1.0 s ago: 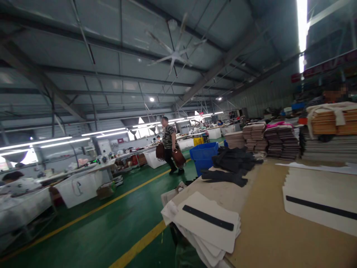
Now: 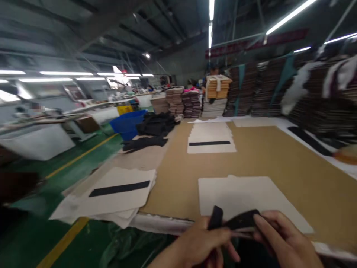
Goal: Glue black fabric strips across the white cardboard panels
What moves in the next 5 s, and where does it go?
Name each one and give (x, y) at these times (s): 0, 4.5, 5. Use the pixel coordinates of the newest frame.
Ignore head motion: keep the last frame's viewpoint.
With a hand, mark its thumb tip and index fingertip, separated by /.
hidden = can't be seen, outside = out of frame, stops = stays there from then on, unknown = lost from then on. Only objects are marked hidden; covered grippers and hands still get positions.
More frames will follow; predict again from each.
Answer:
black fabric strip: (240, 221) (244, 197) (244, 198)
black fabric strip: (215, 219) (204, 193) (204, 194)
left hand: (232, 231)/(238, 259) (208, 197)/(208, 197) (207, 197)/(207, 196)

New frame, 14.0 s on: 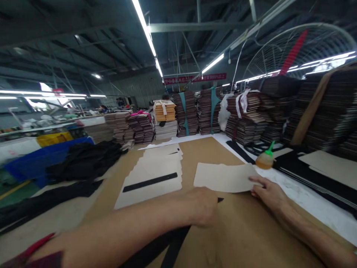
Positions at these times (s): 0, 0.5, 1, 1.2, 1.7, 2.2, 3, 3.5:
white cardboard panel: (226, 177) outside outside stops
black fabric strip: (174, 247) outside outside outside outside outside outside outside
black fabric strip: (152, 251) outside outside outside outside outside outside outside
left hand: (225, 228)/(216, 233) outside unknown
right hand: (254, 188)/(249, 179) outside outside outside outside outside (209, 246)/(212, 241) (210, 244)/(212, 239)

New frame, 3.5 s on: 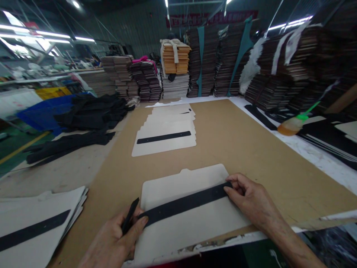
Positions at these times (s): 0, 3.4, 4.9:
white cardboard panel: (190, 211) (190, 211) (183, 204)
black fabric strip: (187, 203) (197, 199) hidden
black fabric strip: (131, 216) outside (155, 185)
left hand: (153, 215)/(145, 223) (141, 234)/(165, 207) (105, 227)/(133, 213)
right hand: (226, 186)/(226, 183) (236, 198)/(222, 187) unknown

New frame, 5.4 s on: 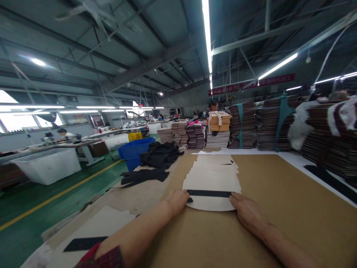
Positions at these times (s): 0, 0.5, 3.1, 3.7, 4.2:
white cardboard panel: (211, 197) (212, 197) (221, 204) stops
black fabric strip: (210, 194) (213, 192) (221, 202) stops
black fabric strip: (190, 199) (152, 196) (145, 187) stops
white cardboard panel with black strip: (89, 238) (89, 238) (89, 238) (97, 237) (90, 243)
left hand: (187, 202)/(186, 198) (206, 198)/(201, 196) outside outside (45, 265)/outside
right hand: (241, 204)/(229, 197) (245, 225)/(231, 199) (145, 173)/(145, 174) (139, 224)/(144, 221) (131, 226)/(138, 226)

